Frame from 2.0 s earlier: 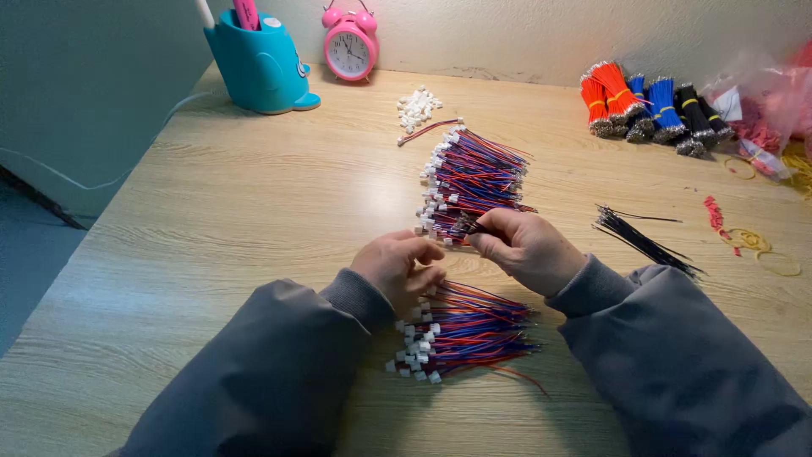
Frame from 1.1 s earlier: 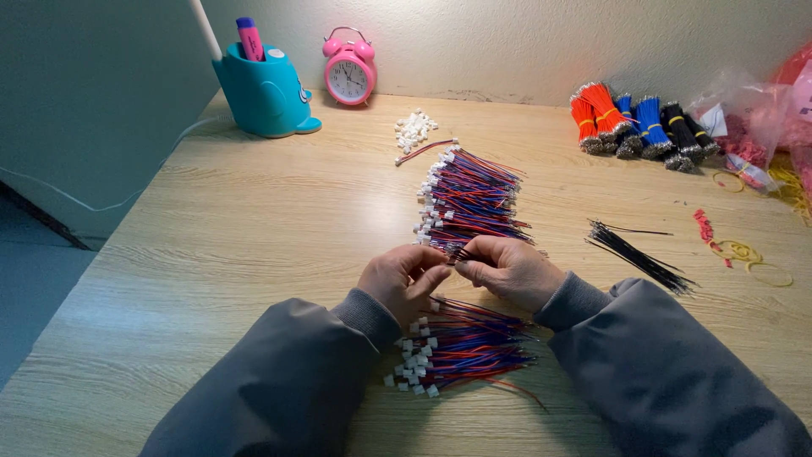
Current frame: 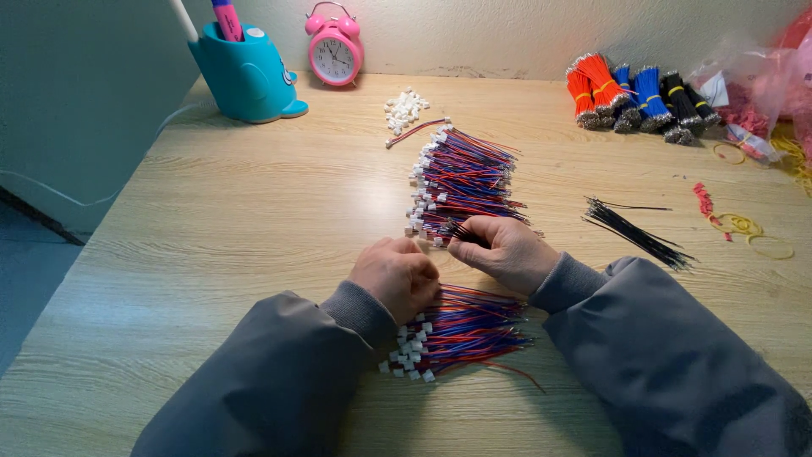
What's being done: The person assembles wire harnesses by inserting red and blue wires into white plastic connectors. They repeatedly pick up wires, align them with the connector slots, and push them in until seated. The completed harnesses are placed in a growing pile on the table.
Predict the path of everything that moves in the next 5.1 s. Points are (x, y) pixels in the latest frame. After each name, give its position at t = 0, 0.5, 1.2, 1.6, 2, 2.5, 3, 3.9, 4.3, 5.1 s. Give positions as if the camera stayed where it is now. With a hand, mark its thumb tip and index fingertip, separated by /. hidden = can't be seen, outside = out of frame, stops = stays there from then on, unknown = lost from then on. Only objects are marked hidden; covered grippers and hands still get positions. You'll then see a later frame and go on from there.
bunch of black wires: (464, 232) (466, 236) (470, 230) (472, 231) (472, 230) (469, 231) (463, 236) (484, 191) (454, 244) (453, 242)
wire harness with white connector: hidden (457, 284) (457, 284) (457, 284) (457, 284) (457, 284) (457, 284) (457, 284) (452, 282) (442, 259)
left hand: (437, 286)/(433, 278) (430, 260)/(435, 250) (431, 243)/(431, 234) (431, 243)/(431, 234) (429, 246)/(432, 238) (431, 246)/(433, 238) (431, 247)/(432, 238) (416, 251)/(416, 228) (420, 282)/(422, 274) (432, 249)/(432, 240)
right hand: (451, 249)/(451, 250) (455, 251)/(453, 252) (454, 239)/(454, 244) (451, 240)/(452, 243) (448, 241)/(448, 241) (449, 244)/(449, 242) (448, 247)/(447, 246) (477, 203)/(470, 211) (447, 258)/(450, 267) (444, 251)/(446, 259)

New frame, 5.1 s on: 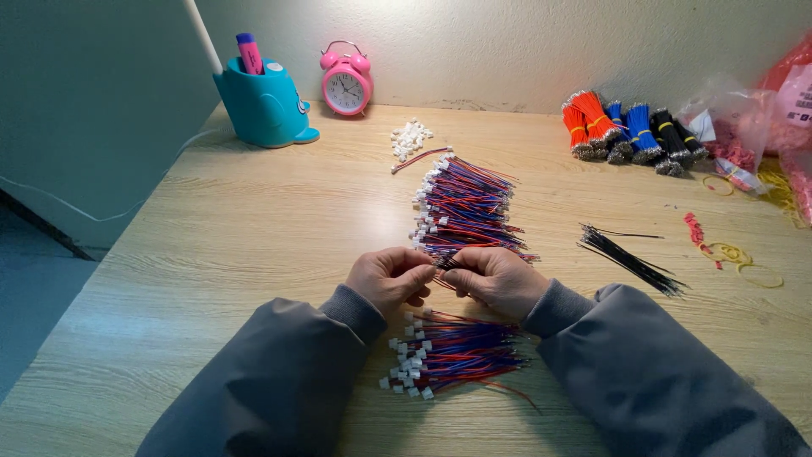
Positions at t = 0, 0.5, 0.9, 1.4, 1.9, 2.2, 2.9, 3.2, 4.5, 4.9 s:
bunch of black wires: (453, 264) (454, 264) (465, 254) (465, 258) (467, 258) (468, 259) (461, 264) (466, 239) (457, 257) (458, 262)
right hand: (445, 273)/(447, 281) (442, 276)/(444, 281) (443, 265)/(445, 270) (445, 266)/(446, 267) (447, 264)/(448, 270) (447, 268)/(447, 271) (447, 266)/(447, 275) (460, 244)/(454, 249) (449, 266)/(450, 274) (443, 272)/(445, 279)

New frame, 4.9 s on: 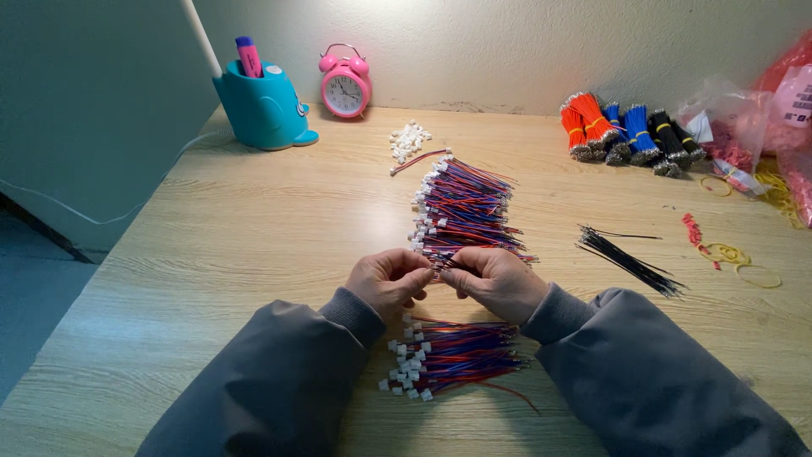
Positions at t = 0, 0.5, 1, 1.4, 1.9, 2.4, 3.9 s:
bunch of black wires: (457, 264) (464, 260) (465, 261) (460, 264) (454, 251) (454, 242) (454, 263)
left hand: (431, 275)/(429, 267) (425, 268)/(430, 259) (428, 271)/(429, 250) (436, 271)/(434, 254) (435, 268)/(433, 252) (413, 262)/(423, 250) (429, 271)/(428, 265)
right hand: (442, 274)/(444, 282) (446, 266)/(445, 267) (453, 267)/(450, 272) (448, 268)/(448, 274) (450, 254)/(448, 264) (450, 245)/(440, 247) (440, 273)/(440, 276)

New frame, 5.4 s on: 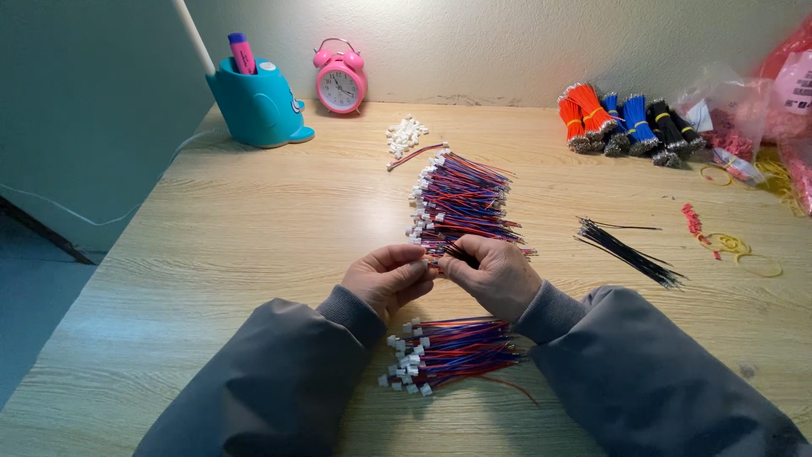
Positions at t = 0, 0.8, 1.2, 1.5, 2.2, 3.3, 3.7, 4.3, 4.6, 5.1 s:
bunch of black wires: (463, 255) (494, 208) (458, 233) (443, 276) (451, 260) (442, 261) (442, 264) (453, 242) (454, 250) (459, 254)
wire harness with white connector: (436, 267) (453, 270) (448, 280) hidden hidden hidden hidden hidden hidden hidden
wire harness with white connector: hidden hidden hidden (447, 326) (452, 311) (444, 286) (447, 290) (453, 287) (449, 281) (437, 271)
left hand: (424, 265)/(422, 250) (416, 254)/(415, 242) (416, 303)/(421, 280) (420, 327)/(419, 315) (414, 311)/(411, 300) (429, 281)/(430, 266) (428, 270)/(428, 266) (427, 265)/(428, 263) (424, 265)/(428, 258) (423, 266)/(423, 250)
right hand: (442, 260)/(446, 265) (476, 202)/(472, 210) (454, 242)/(453, 251) (434, 285)/(444, 304) (445, 265)/(447, 277) (440, 270)/(442, 279) (439, 275)/(441, 280) (445, 252)/(443, 257) (439, 261)/(438, 261) (441, 262)/(440, 263)

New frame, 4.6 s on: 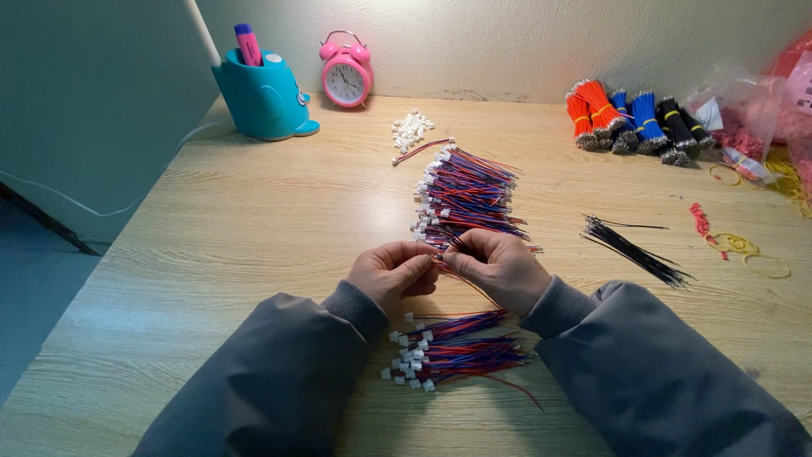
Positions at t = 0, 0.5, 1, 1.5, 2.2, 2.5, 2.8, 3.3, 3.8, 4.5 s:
bunch of black wires: (459, 245) (464, 250) (463, 254) (464, 254) (461, 258) (498, 200) (465, 227) (448, 258) (442, 261) (456, 254)
wire harness with white connector: (454, 277) (443, 266) (442, 265) (442, 265) (443, 265) (459, 265) (454, 271) hidden hidden hidden
wire harness with white connector: (444, 317) (444, 317) (444, 317) (444, 317) (444, 317) (444, 317) (444, 317) (445, 311) (454, 288) (457, 284)
left hand: (429, 260)/(433, 253) (428, 261)/(428, 245) (427, 261)/(431, 250) (427, 260)/(431, 250) (433, 266)/(438, 257) (423, 251)/(425, 243) (421, 260)/(424, 235) (411, 316)/(410, 303) (427, 269)/(427, 259) (428, 263)/(431, 257)
right hand: (444, 257)/(443, 256) (446, 257)/(445, 258) (449, 264)/(448, 263) (449, 264)/(451, 265) (449, 265)/(453, 268) (483, 202)/(476, 205) (460, 233)/(455, 236) (444, 263)/(444, 272) (443, 270)/(441, 279) (442, 262)/(441, 266)

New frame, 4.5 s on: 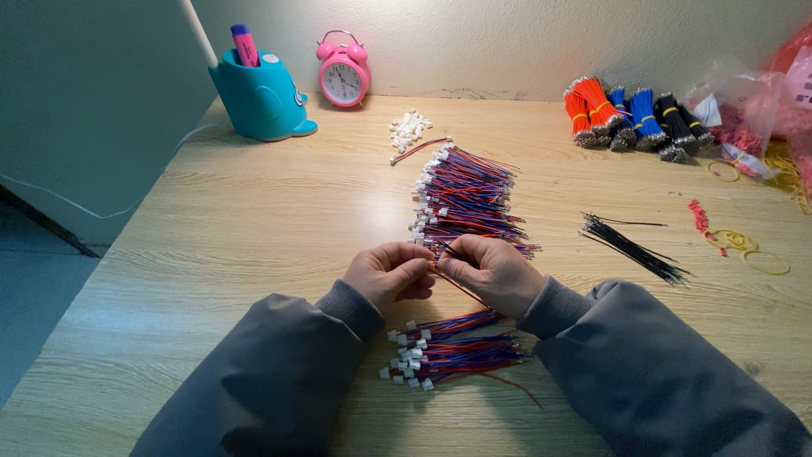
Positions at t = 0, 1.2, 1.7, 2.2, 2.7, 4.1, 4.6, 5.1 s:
bunch of black wires: (454, 253) (461, 255) (458, 259) (479, 218) (445, 305) (460, 275) (458, 266) (452, 256)
wire harness with white connector: (455, 283) (438, 266) (438, 264) (458, 269) (456, 264) hidden hidden hidden
wire harness with white connector: hidden hidden hidden hidden hidden (430, 279) (459, 294) (457, 293)
left hand: (426, 262)/(430, 256) (421, 263)/(419, 245) (429, 267)/(423, 250) (426, 260)/(421, 243) (412, 259)/(418, 242) (433, 287)/(436, 269) (422, 277)/(434, 262) (429, 271)/(431, 262)
right hand: (440, 261)/(440, 265) (448, 262)/(445, 265) (445, 264)/(446, 269) (464, 218)/(462, 223) (439, 332)/(445, 316) (445, 287)/(454, 293) (448, 280)/(458, 292) (446, 267)/(447, 274)

